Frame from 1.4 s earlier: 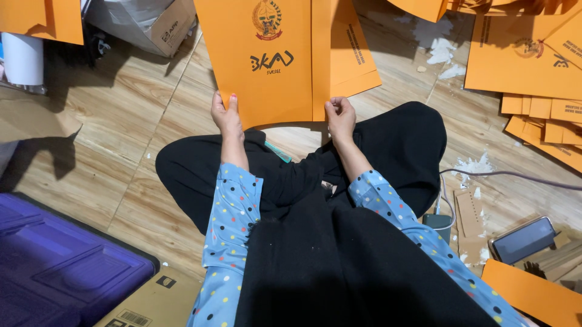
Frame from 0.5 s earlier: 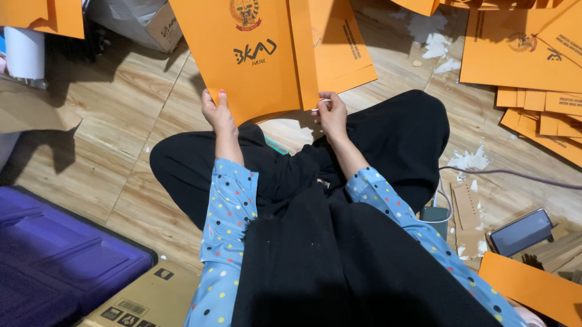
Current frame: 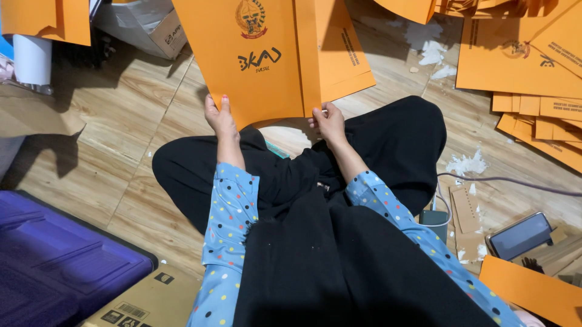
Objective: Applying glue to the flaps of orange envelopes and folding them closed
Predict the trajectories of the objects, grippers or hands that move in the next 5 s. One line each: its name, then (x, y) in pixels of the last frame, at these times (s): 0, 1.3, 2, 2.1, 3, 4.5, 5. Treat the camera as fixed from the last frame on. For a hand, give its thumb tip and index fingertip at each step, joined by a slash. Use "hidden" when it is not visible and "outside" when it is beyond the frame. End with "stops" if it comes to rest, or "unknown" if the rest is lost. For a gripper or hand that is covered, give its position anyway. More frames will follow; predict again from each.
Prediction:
orange printed envelope: (255, 45) (261, 47) (242, 41) (262, 42) (289, 18) (293, 4) (289, 9)
left hand: (225, 93)/(219, 88) (230, 90)/(226, 83) (256, 70)/(241, 57) (245, 77)/(242, 61) (235, 51)/(229, 38) (229, 34)/(225, 20) (227, 30)/(223, 16)
right hand: (315, 110)/(313, 109) (320, 106)/(317, 104) (282, 135)/(272, 123) (287, 136)/(292, 113) (344, 62)/(343, 58) (353, 56)/(345, 43) (351, 55)/(344, 41)

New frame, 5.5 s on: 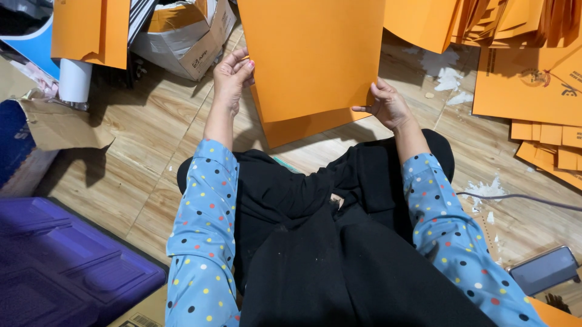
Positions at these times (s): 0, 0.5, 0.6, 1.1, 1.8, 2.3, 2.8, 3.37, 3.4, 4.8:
orange printed envelope: (311, 44) (229, 105) (166, 101) (317, 42) hidden hidden hidden hidden hidden hidden
orange printed envelope: (305, 128) (305, 128) (305, 128) (310, 104) (315, 81) stops
left hand: (252, 63)/(250, 50) (226, 86)/(228, 73) (238, 92)/(244, 79) (302, 103)/(301, 92) (317, 139)/(312, 116) (317, 138)/(308, 115) (299, 131)/(305, 133) (304, 124)/(304, 124) (304, 124)/(304, 123) (272, 133)/(262, 124)
right hand: (369, 87)/(362, 73) (338, 150)/(303, 154) (325, 127)/(319, 106) (363, 80)/(355, 110) (385, 99)/(395, 99) (383, 98)/(388, 93) (346, 108)/(351, 97) (327, 115)/(330, 118) (328, 114)/(330, 117) (341, 120)/(337, 122)

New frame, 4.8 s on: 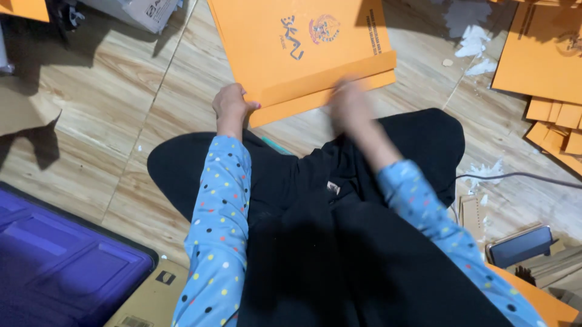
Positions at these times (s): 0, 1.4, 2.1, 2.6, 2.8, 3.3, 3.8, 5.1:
orange printed envelope: (305, 42) (303, 40) (305, 42) (265, 52) (273, 37) hidden hidden hidden
orange printed envelope: (309, 103) (309, 103) (309, 103) (309, 103) (309, 103) (309, 103) (303, 44) (291, 34)
small teal hand tool: (276, 145) (403, 53) (336, 97) (286, 131) (265, 145) stops
left hand: (257, 107)/(245, 95) (254, 106)/(248, 94) (280, 110)/(273, 89) (313, 96)/(312, 97) (299, 88)/(302, 75) (311, 104)/(300, 78) (302, 101)/(301, 92) (287, 101)/(280, 87)
right hand: (338, 97)/(334, 97) (399, 68)/(409, 54) (265, 149)/(261, 142) (304, 125)/(305, 112) (326, 109)/(332, 93) (486, 9)/(463, 5) (372, 73)/(386, 66) (314, 93)/(312, 71)

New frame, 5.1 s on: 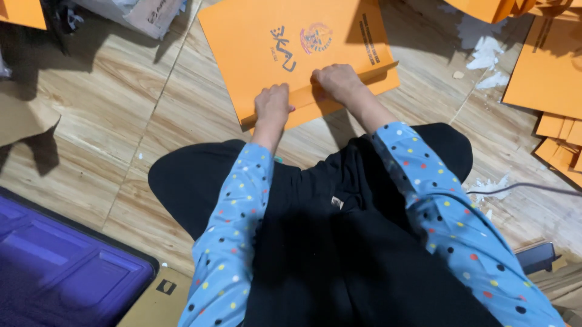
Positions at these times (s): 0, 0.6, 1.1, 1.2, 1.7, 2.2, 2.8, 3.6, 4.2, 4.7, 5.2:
small teal hand tool: (278, 160) (278, 160) (278, 160) (278, 160) (287, 161) (295, 162) (297, 161) (295, 139) (284, 103) (385, 49) (338, 108)
left hand: (291, 109)/(284, 95) (250, 124)/(239, 101) (249, 120)/(240, 108) (247, 118)/(240, 107) (247, 116)/(243, 103) (297, 105)/(299, 109) (301, 107)/(301, 112) (272, 110)/(265, 96) (285, 111)/(274, 102) (282, 112)/(274, 99) (278, 106)/(274, 105)
right hand: (319, 102)/(318, 79) (378, 82)/(399, 47) (287, 160)/(279, 150) (284, 157)/(279, 149) (261, 149)/(248, 137) (304, 167)/(299, 148) (305, 162)/(304, 152) (306, 142)/(298, 130) (290, 115)/(293, 107) (384, 59)/(396, 50) (263, 149)/(264, 150)

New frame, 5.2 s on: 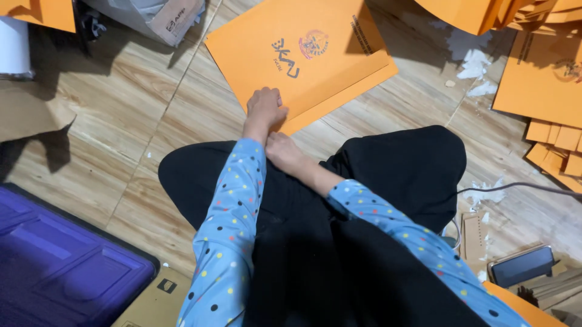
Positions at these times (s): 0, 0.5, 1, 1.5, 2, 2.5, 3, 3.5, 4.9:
orange printed envelope: (298, 56) (269, 72) (393, 4) hidden hidden hidden hidden hidden hidden
orange printed envelope: (341, 98) (341, 98) (341, 98) (305, 52) (305, 54) (311, 63) (317, 72) (311, 56) (313, 66)
small teal hand tool: (341, 107) (298, 162) stops
left hand: (283, 108)/(279, 107) (310, 111)/(307, 110) (301, 120)/(289, 99) (316, 120)/(307, 96) (313, 120)/(301, 100) (314, 130)/(303, 107) (303, 111)/(304, 117) (300, 114)/(298, 104) (255, 125)/(237, 96)
right hand: (267, 149)/(268, 150) (304, 140)/(306, 141) (453, 13)/(453, 29) (392, 69)/(396, 66) (378, 73)/(393, 74) (386, 87)/(389, 85) (326, 123)/(328, 112) (326, 101)/(326, 102) (386, 95)/(396, 76)

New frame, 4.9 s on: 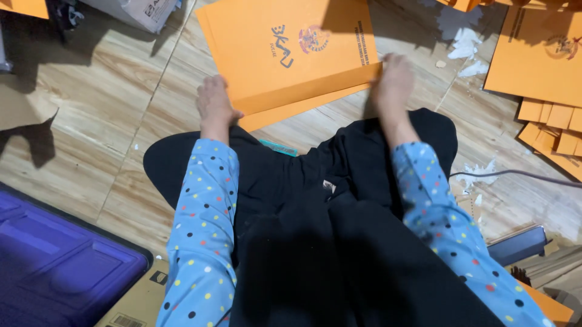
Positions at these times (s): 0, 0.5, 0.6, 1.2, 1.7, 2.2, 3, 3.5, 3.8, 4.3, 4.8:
orange printed envelope: (296, 47) (301, 47) (300, 46) (298, 46) (300, 47) (291, 38) outside hidden hidden hidden hidden
orange printed envelope: (300, 107) (300, 107) (300, 107) (300, 107) (300, 107) (300, 107) (300, 107) (290, 44) (289, 39) (294, 49) (292, 51)
small teal hand tool: (279, 148) (283, 135) (292, 117) (381, 60) (271, 118) (279, 150) stops
left hand: (244, 115)/(225, 86) (267, 111)/(260, 106) (266, 112)/(258, 104) (265, 111)/(256, 100) (261, 107)/(258, 105) (294, 99)/(288, 92) (273, 89)/(251, 63) (304, 126)/(298, 95) (292, 126)/(296, 96) (294, 107)/(295, 92) (291, 101)/(292, 105)
right hand: (377, 81)/(386, 61) (294, 143)/(293, 132) (299, 127)/(302, 118) (382, 74)/(390, 70) (284, 122)/(285, 122) (281, 136)/(292, 132) (409, 49)/(419, 35) (385, 54)/(396, 47) (375, 51)/(388, 45) (381, 70)/(378, 74) (319, 102)/(317, 98)

